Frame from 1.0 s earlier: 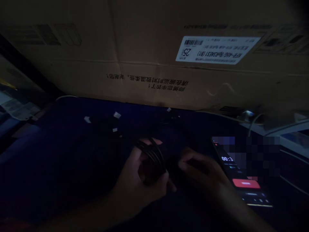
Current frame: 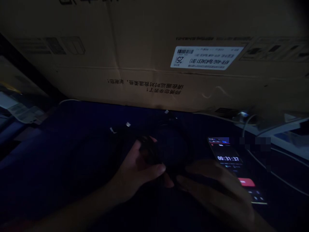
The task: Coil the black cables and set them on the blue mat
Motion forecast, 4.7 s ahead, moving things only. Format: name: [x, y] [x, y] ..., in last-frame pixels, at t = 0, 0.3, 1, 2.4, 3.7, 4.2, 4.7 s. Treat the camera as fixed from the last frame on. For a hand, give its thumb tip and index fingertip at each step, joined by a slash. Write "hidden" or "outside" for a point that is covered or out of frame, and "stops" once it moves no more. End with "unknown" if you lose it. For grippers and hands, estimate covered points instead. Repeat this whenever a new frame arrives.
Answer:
coiled black cable: [152, 158] [159, 163] [149, 158] [139, 173] hidden hidden [162, 206]
left hand: [167, 168]/[157, 144] [174, 190]/[166, 153] [169, 166]/[154, 147] [120, 184]/[113, 182] unknown

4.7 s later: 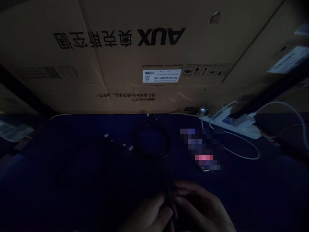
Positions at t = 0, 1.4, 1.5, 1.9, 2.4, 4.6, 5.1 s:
coiled black cable: [150, 187] [143, 187] [143, 187] [145, 189] [146, 188] [141, 174] [131, 174]
left hand: [171, 210]/[181, 208] [161, 211]/[168, 220] [163, 210]/[168, 222] [163, 212]/[169, 222] [160, 221]/[167, 225] [158, 184]/[164, 193] [131, 186]/[137, 175]
right hand: [179, 195]/[173, 185] [167, 195]/[163, 193] [170, 195]/[163, 191] [169, 187]/[169, 199] [164, 188]/[162, 190] unknown

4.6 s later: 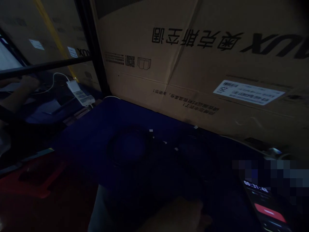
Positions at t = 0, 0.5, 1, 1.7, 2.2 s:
coiled black cable: [171, 180] [166, 177] [166, 191] [168, 185] [176, 192]
left hand: [202, 206]/[202, 218] [174, 190]/[179, 183] [133, 158]/[139, 157] [151, 172]/[152, 156] [151, 178]/[139, 146]

